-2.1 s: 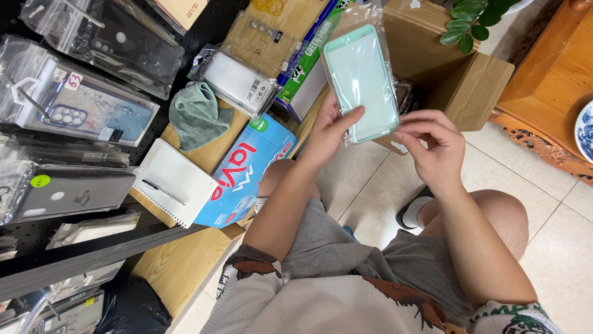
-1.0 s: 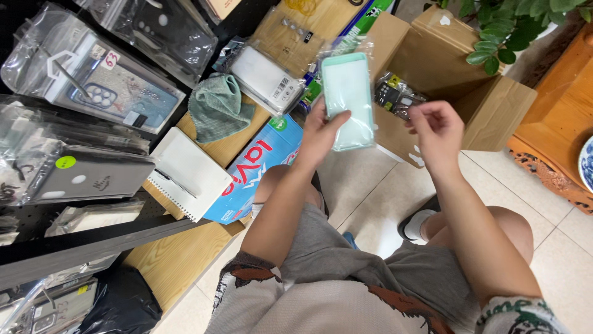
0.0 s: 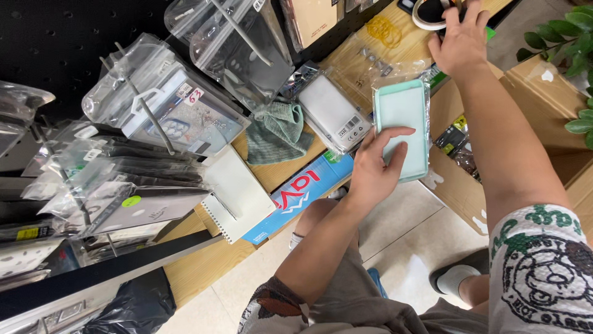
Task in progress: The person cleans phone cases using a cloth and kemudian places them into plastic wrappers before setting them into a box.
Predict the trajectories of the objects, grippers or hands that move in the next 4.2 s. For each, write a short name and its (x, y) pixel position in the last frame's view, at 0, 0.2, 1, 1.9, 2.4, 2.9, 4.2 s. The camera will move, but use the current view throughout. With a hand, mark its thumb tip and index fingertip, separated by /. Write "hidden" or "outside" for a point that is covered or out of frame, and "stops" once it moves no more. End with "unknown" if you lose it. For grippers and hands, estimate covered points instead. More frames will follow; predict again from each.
mint green phone case in clear plastic wrapper: (402, 130) (401, 130) (396, 127) (403, 139) (397, 135) (405, 128) (554, 199)
roll of white tape: (432, 11) (432, 11) (431, 11) (423, 132) (415, 141) (427, 134) (550, 244)
scissors with black and green handles: (456, 6) (456, 6) (445, 20) (458, 130) (472, 25) (453, 25) hidden
left hand: (400, 145)/(410, 132) (401, 146)/(410, 133) (396, 140)/(403, 132) (403, 135)/(404, 142) (394, 133)/(398, 142) (410, 134)/(409, 139) (523, 241)/(522, 237)
right hand: (434, 35)/(448, 18) (434, 31)/(449, 19) (421, 29)/(450, 13) (433, 154)/(449, 125) (456, 38)/(477, 14) (455, 26)/(467, 13) (579, 238)/(587, 236)

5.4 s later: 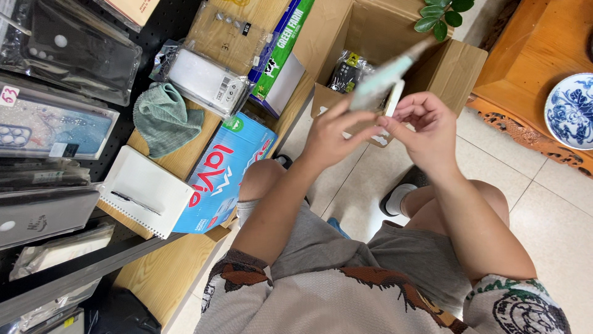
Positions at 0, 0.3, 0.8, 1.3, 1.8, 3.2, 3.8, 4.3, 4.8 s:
mint green phone case in clear plastic wrapper: (382, 82) (304, 84) (343, 165) (353, 173) (353, 159) (356, 157) (363, 159) (352, 151) (321, 138)
roll of white tape: (394, 99) (391, 111) (385, 109) (379, 122) (355, 97) (346, 94) (350, 93) (343, 88) (325, 58)
small white piece of tape: hidden hidden hidden hidden hidden hidden hidden (405, 72) (359, 21)
left hand: (376, 123)/(372, 118) (296, 84)/(301, 102) (356, 129)/(363, 92) (370, 135)/(377, 127) (364, 120)/(366, 112) (360, 118)/(360, 112) (362, 117)/(361, 117) (356, 108)/(356, 102) (313, 97)/(315, 92)
right hand: (381, 121)/(399, 105) (409, 115)/(407, 103) (402, 113)/(396, 110) (391, 118)/(387, 116) (389, 108)/(385, 100) (371, 115)/(366, 110) (373, 115)/(371, 120) (406, 86)/(403, 71) (343, 71)/(355, 18)

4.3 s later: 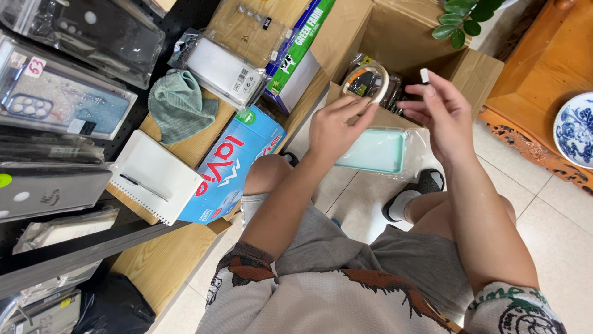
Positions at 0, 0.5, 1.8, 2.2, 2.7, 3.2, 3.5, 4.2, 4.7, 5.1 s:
mint green phone case in clear plastic wrapper: (367, 150) (336, 135) (331, 77) (347, 73) (353, 61) (348, 60) (352, 57) (367, 59) (373, 66) (380, 66)
roll of white tape: (365, 85) (348, 55) outside outside outside hidden hidden hidden hidden hidden
small white piece of tape: (424, 75) (384, 22) (374, 70) (397, 98) (409, 95) (412, 93) (400, 94) (384, 95) (390, 105) (394, 109)
left hand: (374, 107)/(375, 102) (332, 94)/(334, 89) (319, 86)/(315, 73) (331, 79)/(327, 74) (378, 104)/(327, 67) (374, 108)/(321, 66) (366, 105)/(324, 63) (384, 108)/(383, 99) (387, 114)/(386, 107) (389, 119)/(389, 113)
right hand: (425, 89)/(423, 74) (363, 71)/(379, 19) (352, 122)/(375, 61) (386, 120)/(394, 98) (410, 105)/(411, 93) (407, 103)/(414, 90) (400, 109)/(402, 92) (398, 126)/(385, 92) (411, 112)/(393, 99) (418, 101)/(413, 93)

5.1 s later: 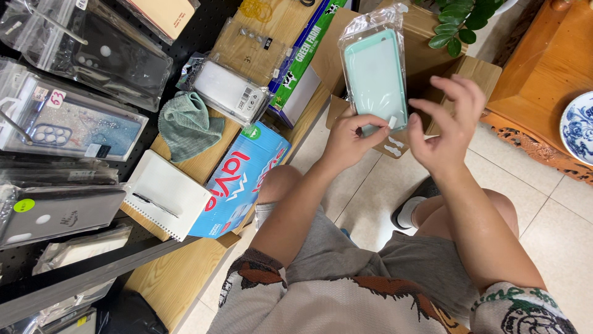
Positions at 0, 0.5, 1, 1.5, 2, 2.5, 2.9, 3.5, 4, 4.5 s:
mint green phone case in clear plastic wrapper: (375, 82) (380, 82) (359, 72) (346, 70) (347, 71) (346, 72) (345, 73) (345, 72) (349, 70) (352, 71)
small white piece of tape: (392, 122) (393, 123) (421, 89) (391, 117) (386, 121) (387, 120) (385, 118) (382, 120) (386, 124) (384, 130)
left hand: (387, 132)/(387, 126) (385, 130)/(389, 124) (383, 126)/(382, 90) (379, 125)/(364, 82) (379, 125)/(362, 79) (381, 123)/(361, 78) (384, 123)/(361, 78) (381, 123)/(359, 75) (384, 128)/(365, 75) (378, 134)/(365, 82)
right hand: (413, 113)/(409, 106) (399, 116)/(401, 116) (414, 105)/(428, 92) (394, 116)/(399, 113) (386, 120)/(391, 117) (389, 120)/(396, 114) (387, 120)/(394, 115) (388, 121)/(410, 117) (391, 122)/(416, 107) (414, 121)/(420, 106)

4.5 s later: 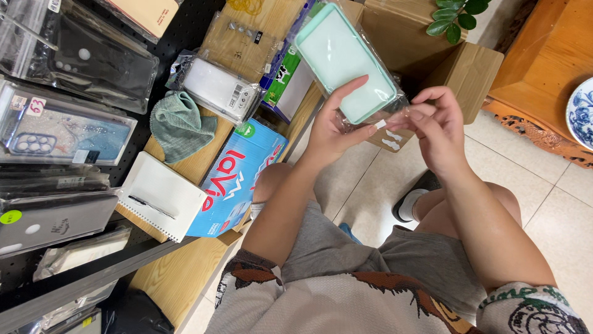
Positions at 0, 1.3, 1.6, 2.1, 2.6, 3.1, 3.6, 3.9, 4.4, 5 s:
mint green phone case in clear plastic wrapper: (346, 63) (415, 105) (401, 153) (399, 148) (382, 143) (382, 141) (380, 141) (379, 139) (377, 135) (328, 135)
small white piece of tape: (380, 124) (446, 88) (401, 119) (385, 108) (386, 109) (386, 111) (386, 111) (385, 111) (428, 82) outside
left hand: (374, 129)/(359, 75) (404, 166)/(419, 137) (389, 132)/(390, 105) (373, 118)/(377, 113) (379, 119)/(384, 112) (378, 119)/(385, 114) (379, 117)/(385, 114) (377, 117)/(383, 114) (364, 107)/(371, 106) (296, 100)/(301, 103)
right hand: (412, 114)/(418, 98) (440, 88)/(457, 82) (396, 124)/(406, 102) (387, 123)/(420, 88) (387, 115)/(385, 113) (388, 114)/(385, 117) (390, 112)/(387, 115) (390, 112)/(385, 116) (436, 86)/(434, 89) (345, 5)/(340, 5)

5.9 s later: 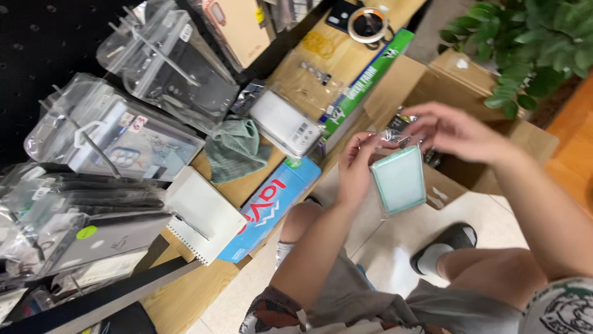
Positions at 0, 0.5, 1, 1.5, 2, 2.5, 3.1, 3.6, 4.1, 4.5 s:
mint green phone case in clear plastic wrapper: (399, 179) (443, 213) (446, 222) (432, 227) (424, 227) (434, 226) (411, 225) (415, 141) (294, 117) (280, 116)
left hand: (376, 138)/(380, 140) (446, 189)/(443, 158) (448, 190)/(448, 169) (447, 192)/(443, 166) (433, 192)/(433, 159) (455, 196)/(453, 178) (439, 203)/(437, 176) (369, 158)/(368, 153) (283, 134)/(265, 129) (293, 137)/(262, 129)
right hand: (427, 139)/(403, 112) (453, 195)/(467, 163) (479, 180)/(479, 174) (475, 204)/(472, 202) (476, 219)/(472, 216) (473, 199)/(479, 205) (441, 214)/(435, 193) (439, 174)/(457, 150) (313, 133)/(323, 105) (307, 118)/(319, 102)

